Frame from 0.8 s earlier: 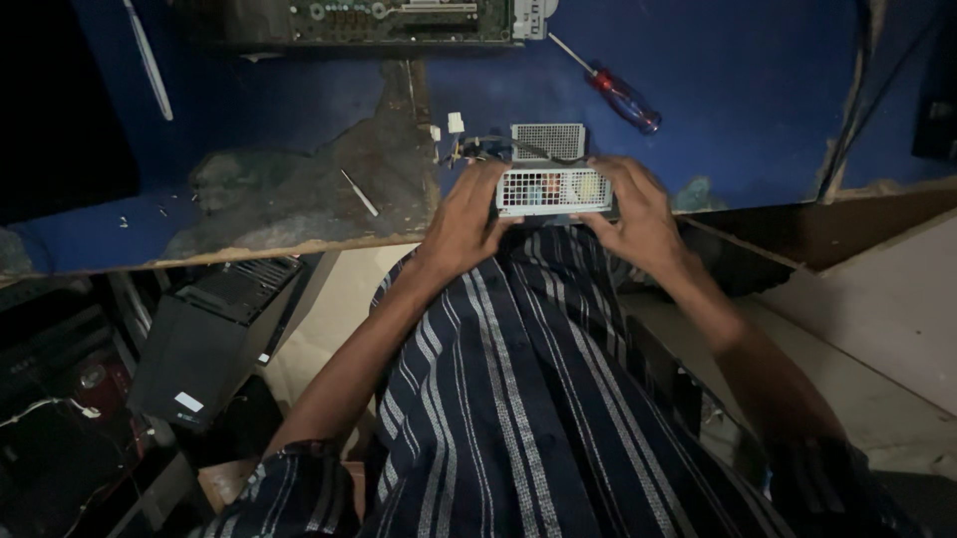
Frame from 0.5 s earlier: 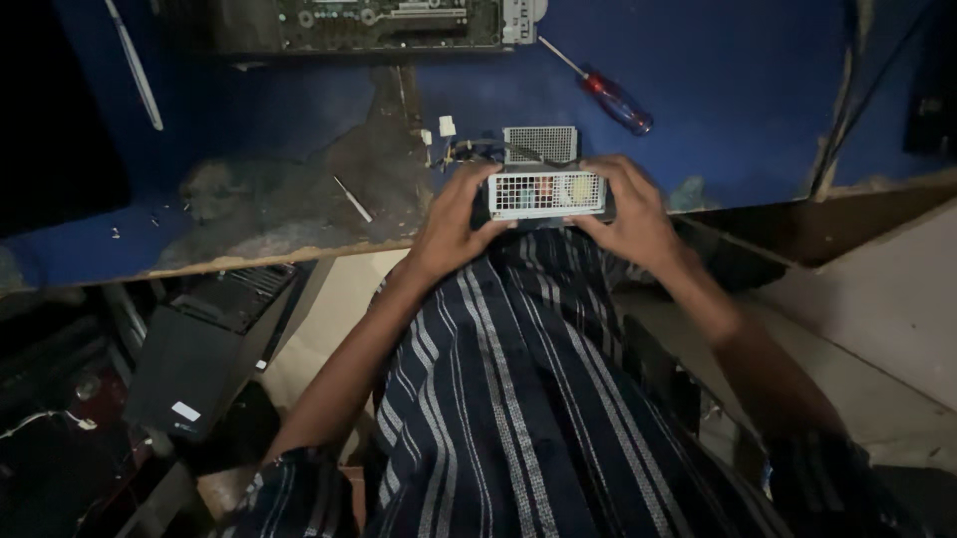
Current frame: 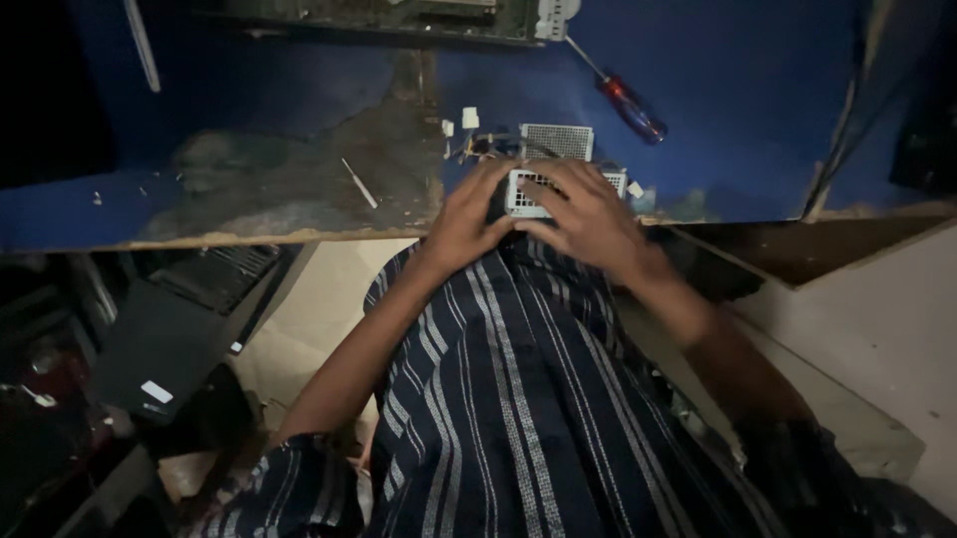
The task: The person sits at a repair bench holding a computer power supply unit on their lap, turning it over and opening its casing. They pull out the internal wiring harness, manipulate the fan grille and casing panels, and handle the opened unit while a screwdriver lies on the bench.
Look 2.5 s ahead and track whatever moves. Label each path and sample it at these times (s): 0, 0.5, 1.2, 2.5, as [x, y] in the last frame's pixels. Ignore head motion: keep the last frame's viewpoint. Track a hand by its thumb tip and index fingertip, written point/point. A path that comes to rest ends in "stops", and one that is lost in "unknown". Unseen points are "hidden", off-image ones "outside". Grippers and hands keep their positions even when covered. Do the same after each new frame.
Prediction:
silver power supply unit with wires: [564, 185] [569, 186] [539, 175] [516, 174]
left hand: [520, 220]/[516, 158] [523, 219]/[517, 156] [541, 216]/[553, 150] [502, 192]/[471, 125]
right hand: [522, 229]/[523, 183] [536, 226]/[537, 190] [577, 219]/[591, 165] [544, 223]/[562, 162]

